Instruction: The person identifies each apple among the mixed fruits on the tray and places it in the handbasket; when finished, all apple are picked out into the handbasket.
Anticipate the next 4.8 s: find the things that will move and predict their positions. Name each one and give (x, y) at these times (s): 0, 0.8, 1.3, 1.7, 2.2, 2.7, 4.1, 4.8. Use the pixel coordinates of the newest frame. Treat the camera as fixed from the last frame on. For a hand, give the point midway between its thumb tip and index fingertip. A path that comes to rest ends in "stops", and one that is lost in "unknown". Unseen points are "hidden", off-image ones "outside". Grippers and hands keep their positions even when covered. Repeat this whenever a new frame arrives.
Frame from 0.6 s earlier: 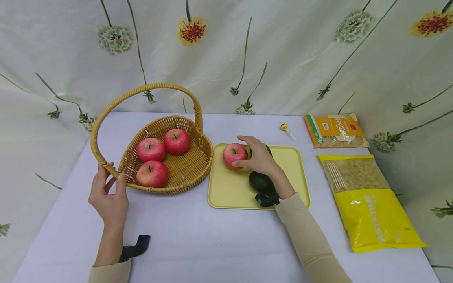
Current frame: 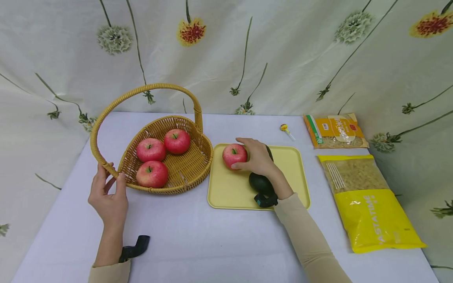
red apple: (234, 156) (234, 156) (234, 157) (234, 157) (234, 156) (234, 151) (226, 142) (187, 155)
right hand: (225, 152) (225, 154) (225, 154) (225, 154) (224, 154) (224, 150) (216, 140) (177, 153)

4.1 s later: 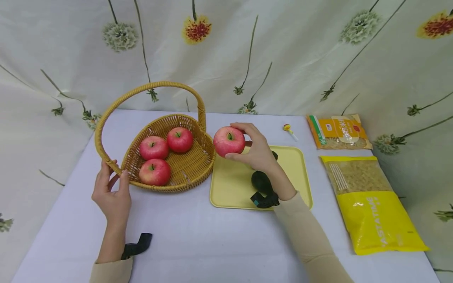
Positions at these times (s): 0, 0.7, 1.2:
red apple: (229, 141) (190, 154) (185, 156)
right hand: (219, 139) (180, 152) (175, 155)

